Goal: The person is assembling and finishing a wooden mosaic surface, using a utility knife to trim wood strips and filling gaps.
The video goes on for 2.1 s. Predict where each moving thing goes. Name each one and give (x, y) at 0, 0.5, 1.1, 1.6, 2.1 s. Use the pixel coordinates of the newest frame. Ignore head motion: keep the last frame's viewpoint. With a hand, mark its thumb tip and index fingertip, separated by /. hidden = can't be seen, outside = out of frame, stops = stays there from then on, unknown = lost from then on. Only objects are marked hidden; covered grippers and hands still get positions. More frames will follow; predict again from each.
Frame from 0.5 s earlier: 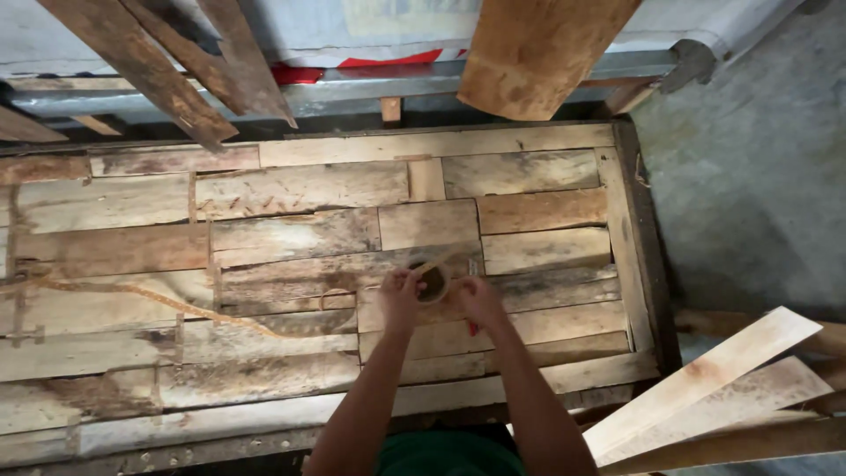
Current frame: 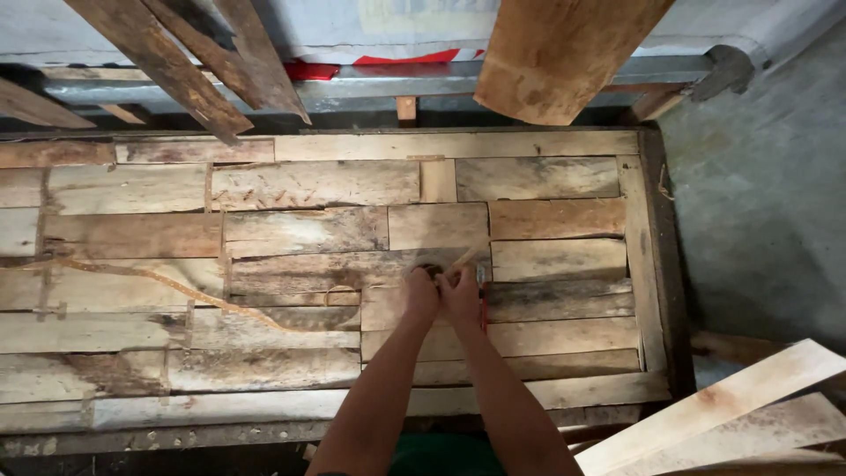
tan paper tape strip: (459, 263) (466, 269) (471, 264) (432, 288) (417, 268)
left hand: (429, 275)/(429, 279) (436, 277)/(432, 281) (438, 287)/(430, 283) (418, 299)/(411, 301) (389, 282)/(387, 289)
right hand: (438, 273)/(452, 273) (438, 272)/(449, 282) (436, 283)/(446, 276) (441, 275)/(454, 280) (453, 264)/(454, 267)

